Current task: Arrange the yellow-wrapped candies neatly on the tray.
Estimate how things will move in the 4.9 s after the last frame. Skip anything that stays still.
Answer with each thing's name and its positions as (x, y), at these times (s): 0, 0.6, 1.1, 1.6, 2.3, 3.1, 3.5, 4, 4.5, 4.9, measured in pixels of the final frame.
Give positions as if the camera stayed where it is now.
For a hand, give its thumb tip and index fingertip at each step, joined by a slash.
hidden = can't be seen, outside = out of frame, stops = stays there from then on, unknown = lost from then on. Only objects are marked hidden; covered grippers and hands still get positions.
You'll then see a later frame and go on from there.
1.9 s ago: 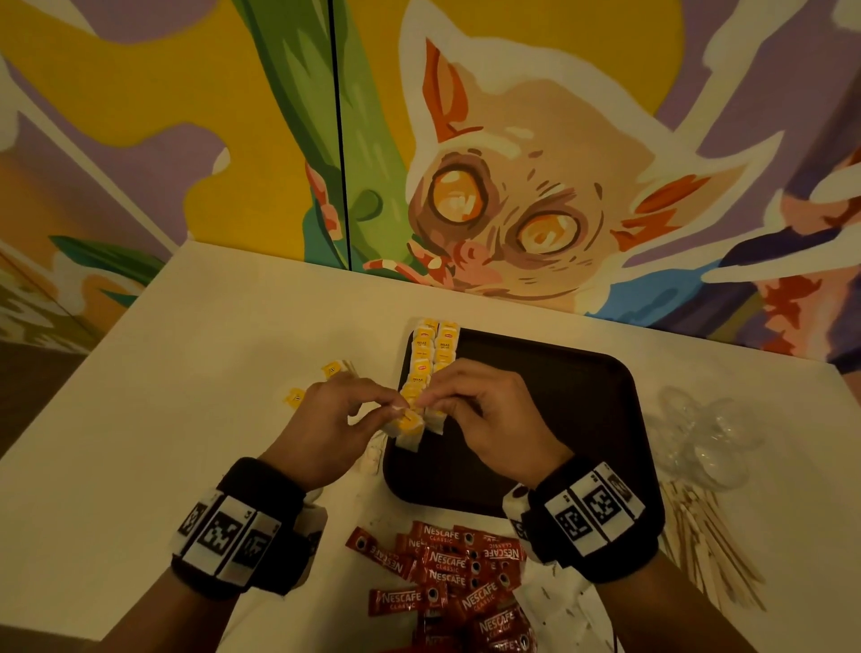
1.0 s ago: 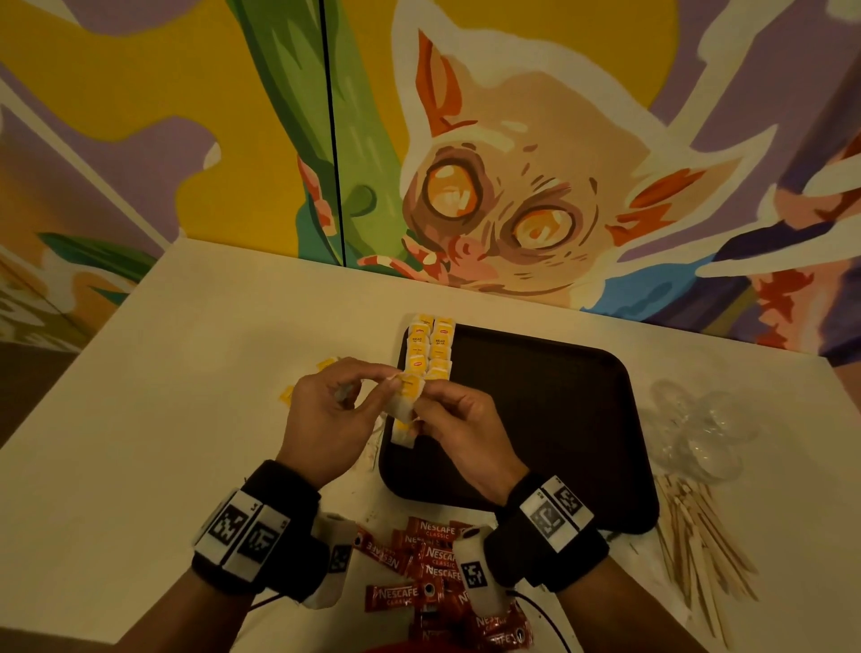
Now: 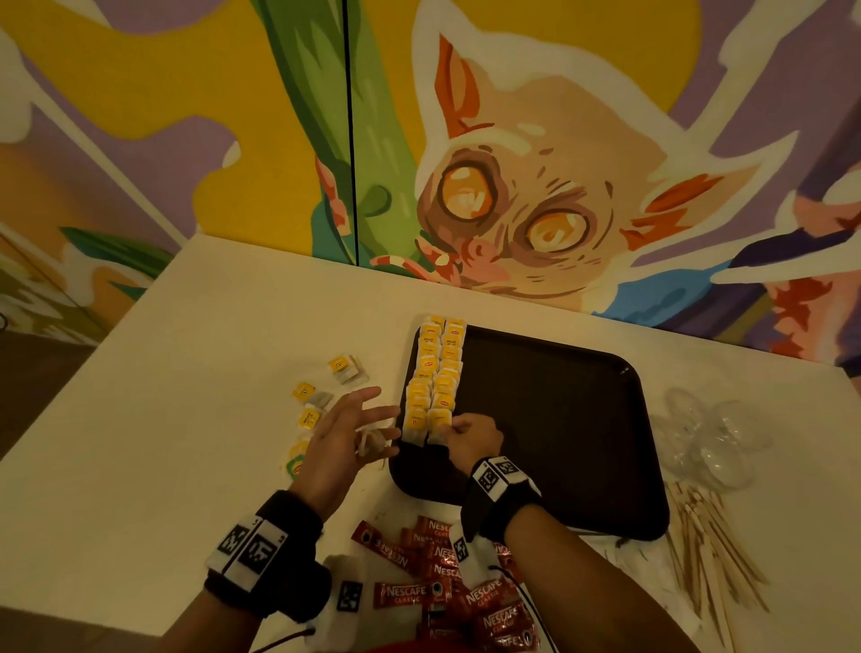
tea bag with yellow tag: (373, 440) (381, 432) (397, 413) (406, 406) (404, 420) (416, 444) (415, 417) (406, 441) (406, 442) (408, 449)
left hand: (359, 393)/(381, 387) (347, 374)/(380, 373) (384, 389)/(398, 383) (408, 417)/(407, 388) (399, 410)/(405, 404) (411, 414)/(413, 402) (400, 399)/(398, 389) (352, 433)/(355, 434) (353, 448)/(345, 436) (358, 449)/(354, 449)
right hand: (439, 425)/(438, 431) (372, 453)/(365, 419) (402, 412)/(400, 411) (418, 405)/(412, 401) (422, 410)/(413, 406) (425, 412)/(415, 406) (408, 418)/(406, 421) (411, 440)/(412, 450) (415, 445)/(424, 441) (430, 435)/(445, 437)

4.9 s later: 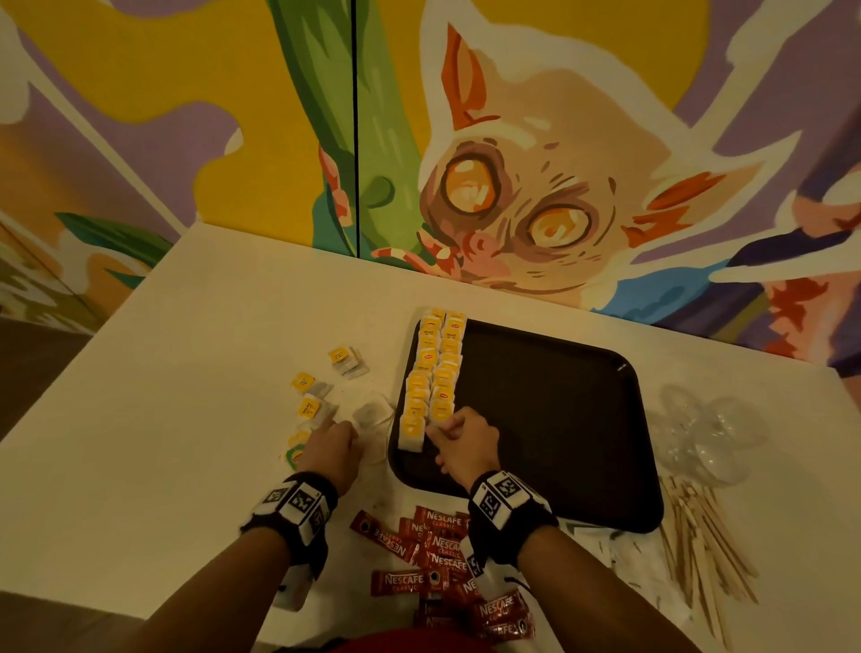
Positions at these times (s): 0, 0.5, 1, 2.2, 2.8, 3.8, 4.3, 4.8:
tea bag with yellow tag: hidden (372, 426) (392, 418) (402, 418) (405, 417) (430, 413) (422, 383) (437, 406)
left hand: (357, 439)/(354, 439) (365, 422)/(369, 430) (366, 402)/(383, 402) (393, 412)/(399, 411) (396, 406)/(419, 398) (419, 410)/(426, 406) (412, 373)/(415, 367) (387, 403)/(390, 403)
right hand: (430, 426)/(445, 429) (400, 449)/(384, 411) (398, 411)/(395, 405) (415, 425)/(426, 412) (430, 420)/(422, 423) (442, 388)/(436, 384) (431, 395)/(419, 397) (441, 407)/(437, 417)

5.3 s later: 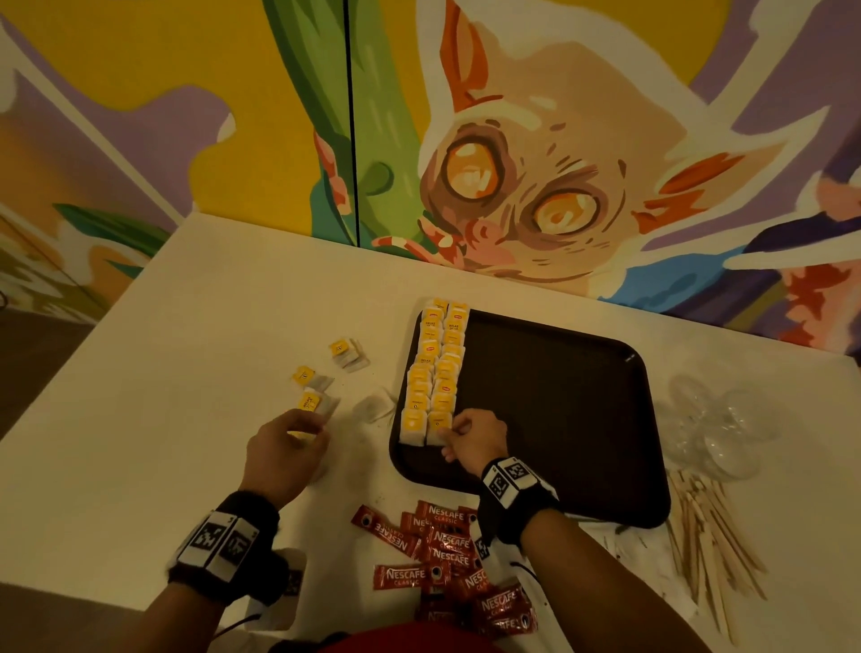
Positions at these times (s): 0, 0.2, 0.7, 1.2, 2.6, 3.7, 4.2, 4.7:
tea bag with yellow tag: (375, 407) (375, 407) (375, 407) (359, 425) (377, 408) (394, 394) (384, 388) (403, 393)
tea bag with green tag: hidden (302, 451) (308, 448) (294, 443) (338, 395) (349, 388) (340, 384) (349, 388)
tea bag with yellow tag: hidden (301, 433) (306, 435) (311, 436) hidden (364, 387) hidden hidden
left hand: (324, 433)/(324, 426) (306, 446)/(288, 427) (321, 450)/(306, 435) (312, 440)/(309, 441) (380, 394)/(385, 393) (389, 380)/(395, 384) (378, 372)/(384, 374) (391, 375)/(394, 379)
right hand: (442, 430)/(450, 427) (440, 428)/(459, 423) (383, 414)/(375, 397) (367, 414)/(368, 415) (391, 397)/(386, 392) (406, 416)/(417, 375) (420, 407)/(414, 398) (415, 404)/(412, 395)

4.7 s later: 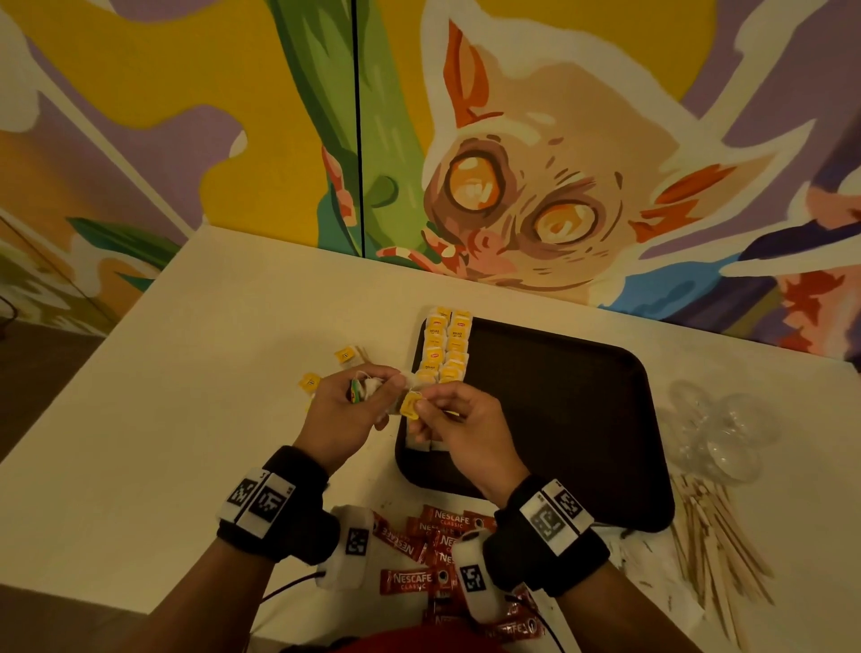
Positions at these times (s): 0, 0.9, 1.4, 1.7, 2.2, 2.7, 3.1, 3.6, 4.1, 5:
tea bag with yellow tag: (410, 396) (411, 398) (417, 402) (419, 396) (423, 439) (417, 440) (416, 443) hidden hidden (420, 441)
tea bag with green tag: (358, 390) (368, 395) (372, 394) (365, 392) (347, 412) (346, 415) (358, 423) (368, 416) (379, 410) (391, 387)
tea bag with yellow tag: hidden (383, 398) (386, 395) (375, 402) (360, 411) (359, 414) (359, 430) hidden hidden hidden
left hand: (398, 378)/(401, 382) (412, 401)/(411, 388) (416, 392)/(414, 391) (408, 390)/(407, 387) (382, 408)/(384, 414) (379, 413)/(382, 420) (363, 381)/(383, 402) (359, 370)/(399, 408) (365, 376)/(390, 400) (387, 372)/(414, 380)
right hand: (422, 406)/(419, 397) (420, 399)/(418, 397) (427, 389)/(433, 371) (425, 398)/(421, 391) (421, 435)/(422, 435) (428, 449)/(417, 436) (424, 427)/(428, 417) (354, 432)/(365, 398) (381, 402)/(388, 400) (401, 379)/(410, 373)

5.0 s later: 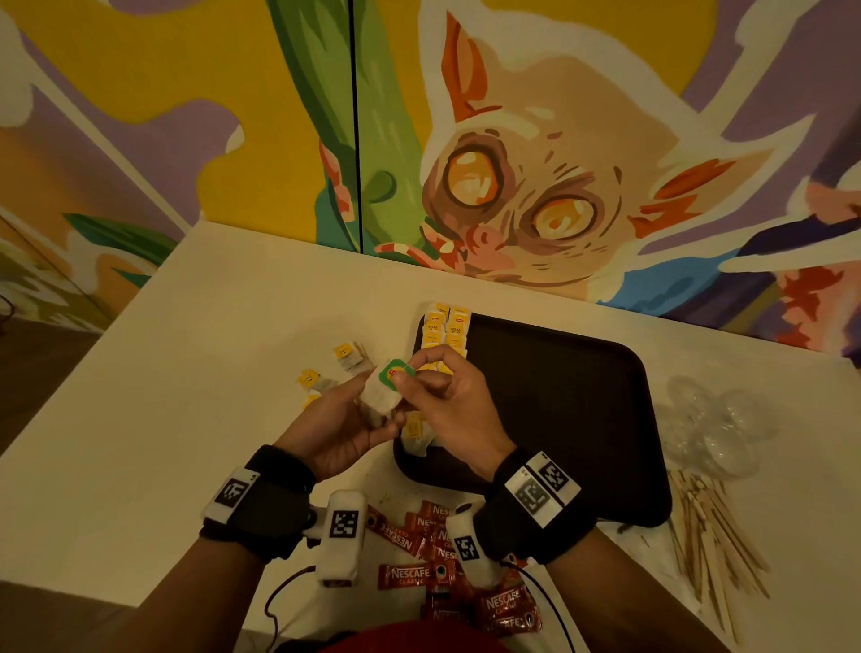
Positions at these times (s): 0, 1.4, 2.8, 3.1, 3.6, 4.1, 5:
tea bag with green tag: (389, 382) (426, 406) (428, 400) (427, 401) (453, 396) (438, 383) (442, 433)
tea bag with yellow tag: hidden (376, 392) (379, 391) (378, 393) (386, 387) (383, 386) (366, 412)
left hand: (385, 367)/(412, 376) (424, 406)/(422, 400) (419, 391)/(428, 390) (419, 395)/(427, 392) (442, 391)/(448, 381) (429, 375)/(431, 369) (398, 401)/(401, 412)
right hand: (398, 374)/(408, 369) (432, 413)/(432, 408) (436, 411)/(428, 408) (455, 399)/(445, 393) (448, 384)/(441, 381) (442, 393)/(433, 388) (443, 439)/(452, 430)

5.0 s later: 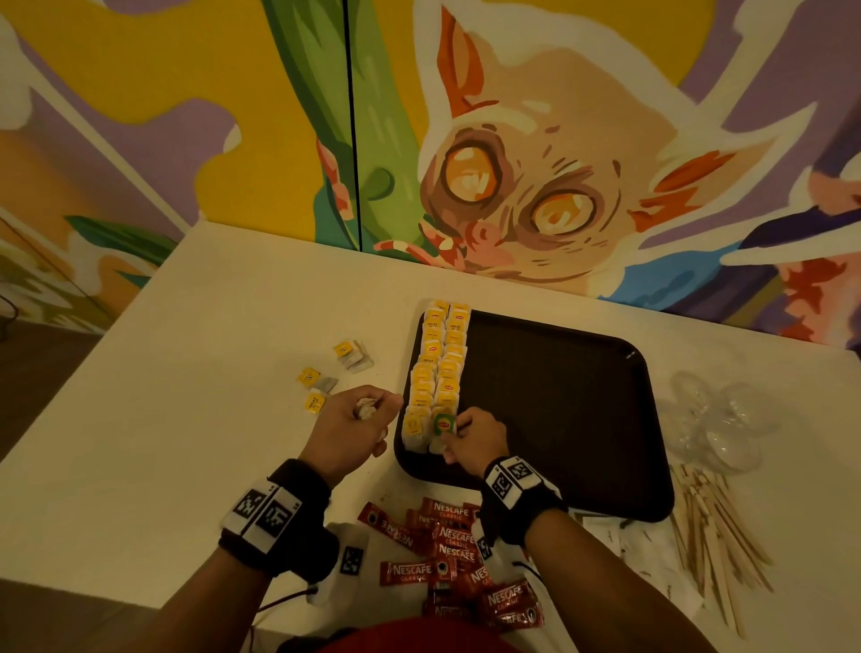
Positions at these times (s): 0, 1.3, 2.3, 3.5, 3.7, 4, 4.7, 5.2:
tea bag with yellow tag: (366, 409) (409, 390) (414, 401) (411, 390) (413, 396) (416, 435) stops
white tea bag: hidden (363, 398) (375, 400) (363, 389) (367, 399) (352, 405) (359, 406) (374, 417)
left hand: (397, 398)/(401, 409) (401, 391)/(405, 395) (412, 396)/(417, 388) (404, 379)/(406, 373) (405, 392)/(405, 386) (386, 394)/(386, 394) (390, 400)/(387, 388) (399, 426)/(393, 376)
right hand: (444, 435)/(453, 427) (420, 398)/(419, 393) (426, 383)/(426, 376) (423, 394)/(411, 387) (417, 400)/(417, 406) (422, 430)/(420, 432) (416, 438)/(426, 431) (421, 394)/(425, 394)

